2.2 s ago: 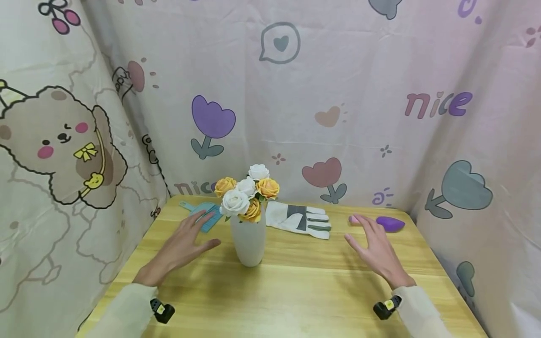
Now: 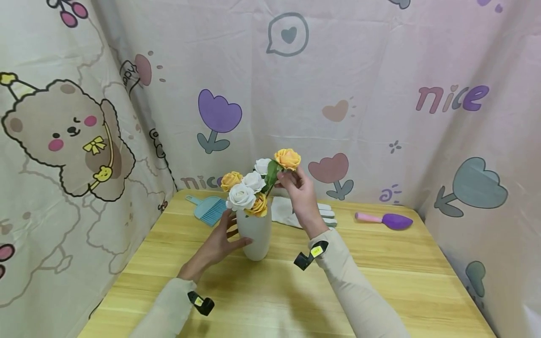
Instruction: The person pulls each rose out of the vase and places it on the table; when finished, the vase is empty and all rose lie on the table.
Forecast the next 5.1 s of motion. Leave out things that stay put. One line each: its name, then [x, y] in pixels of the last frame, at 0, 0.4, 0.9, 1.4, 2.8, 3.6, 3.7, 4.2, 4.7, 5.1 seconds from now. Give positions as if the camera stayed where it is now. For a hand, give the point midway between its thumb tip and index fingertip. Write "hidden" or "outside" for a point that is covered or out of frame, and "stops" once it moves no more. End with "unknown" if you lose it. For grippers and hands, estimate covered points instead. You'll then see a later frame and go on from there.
yellow rose: [287, 160] [312, 146] [306, 150] [325, 135] [418, 182] [418, 229] [418, 232] [411, 239] stops
right hand: [273, 167] [295, 155] [286, 169] [300, 154] [409, 202] [420, 248] [421, 251] [418, 258] [420, 250] [400, 228]

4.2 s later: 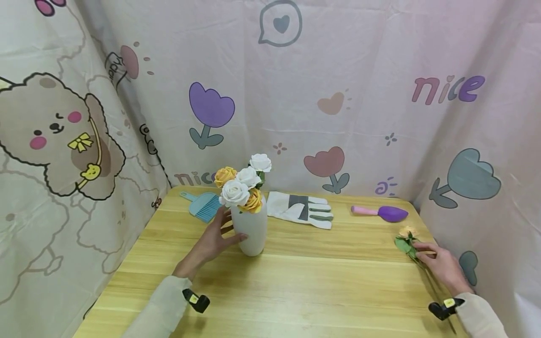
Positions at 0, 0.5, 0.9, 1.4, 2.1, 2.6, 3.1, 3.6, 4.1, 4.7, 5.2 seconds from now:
white rose: [261, 163] [261, 163] [261, 163] [261, 163] [261, 163] [260, 163] [268, 151] [301, 129] [352, 110] [376, 122] [384, 160]
right hand: [414, 250] [415, 243] [396, 222] [349, 199] [281, 186] [255, 191] [257, 177] [281, 154] [319, 133] [357, 148] [380, 186]

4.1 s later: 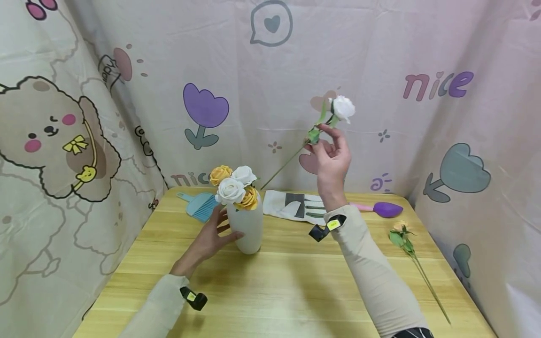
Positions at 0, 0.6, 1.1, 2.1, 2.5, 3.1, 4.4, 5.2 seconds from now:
white rose: [342, 108] [366, 119] [376, 156] [373, 220] [371, 223] stops
right hand: [311, 131] [349, 145] [373, 182] [374, 241] [371, 244] [372, 224] [248, 188] [244, 187]

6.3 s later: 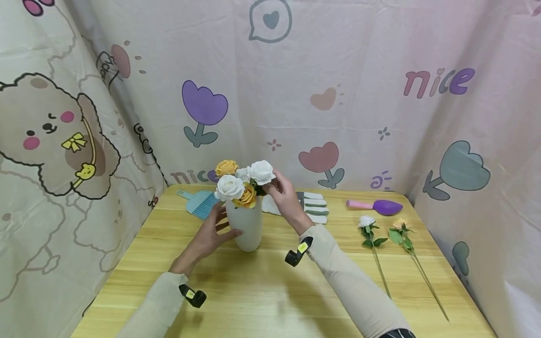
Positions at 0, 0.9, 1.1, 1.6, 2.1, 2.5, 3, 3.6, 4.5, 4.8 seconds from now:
white rose: [261, 173] [256, 177] [256, 179] [276, 150] [327, 121] [354, 128] [350, 164] [343, 212] [338, 227] [338, 227]
right hand: [255, 178] [248, 187] [247, 186] [260, 166] [306, 136] [338, 142] [350, 183] [341, 230] [339, 239] [345, 227]

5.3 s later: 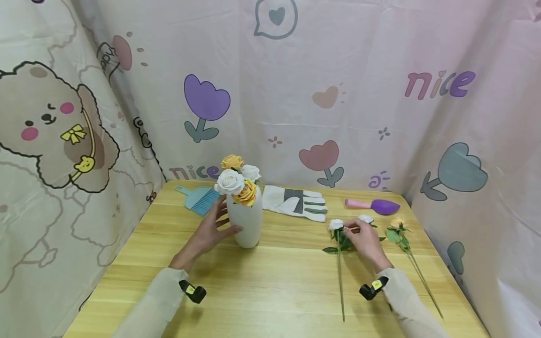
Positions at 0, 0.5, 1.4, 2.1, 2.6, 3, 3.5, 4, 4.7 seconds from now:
yellow rose: [246, 192] [246, 192] [244, 191] [251, 177] [259, 160] [261, 159] [300, 127] [356, 117] [317, 191]
right hand: [341, 229] [329, 197] [247, 198] [245, 180] [258, 161] [255, 167] [286, 138] [333, 137] [312, 211]

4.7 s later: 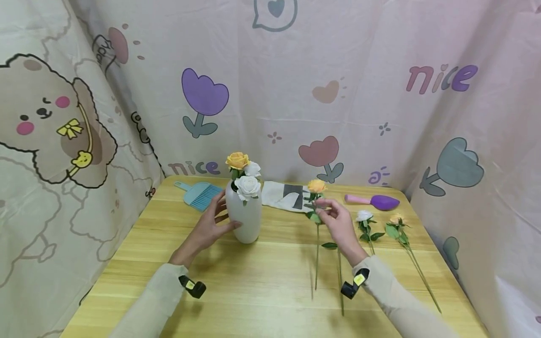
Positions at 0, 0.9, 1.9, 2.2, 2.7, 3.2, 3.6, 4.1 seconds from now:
yellow rose: [316, 187] [301, 224] hidden hidden hidden hidden hidden hidden
white ceramic vase: [245, 216] hidden [257, 220] [266, 223] [273, 226] stops
yellow rose: [238, 161] [238, 161] [252, 165] [263, 169] [272, 172] [276, 172] [272, 166] [260, 141]
right hand: [311, 207] [297, 242] [270, 208] [270, 211] [275, 212] stops

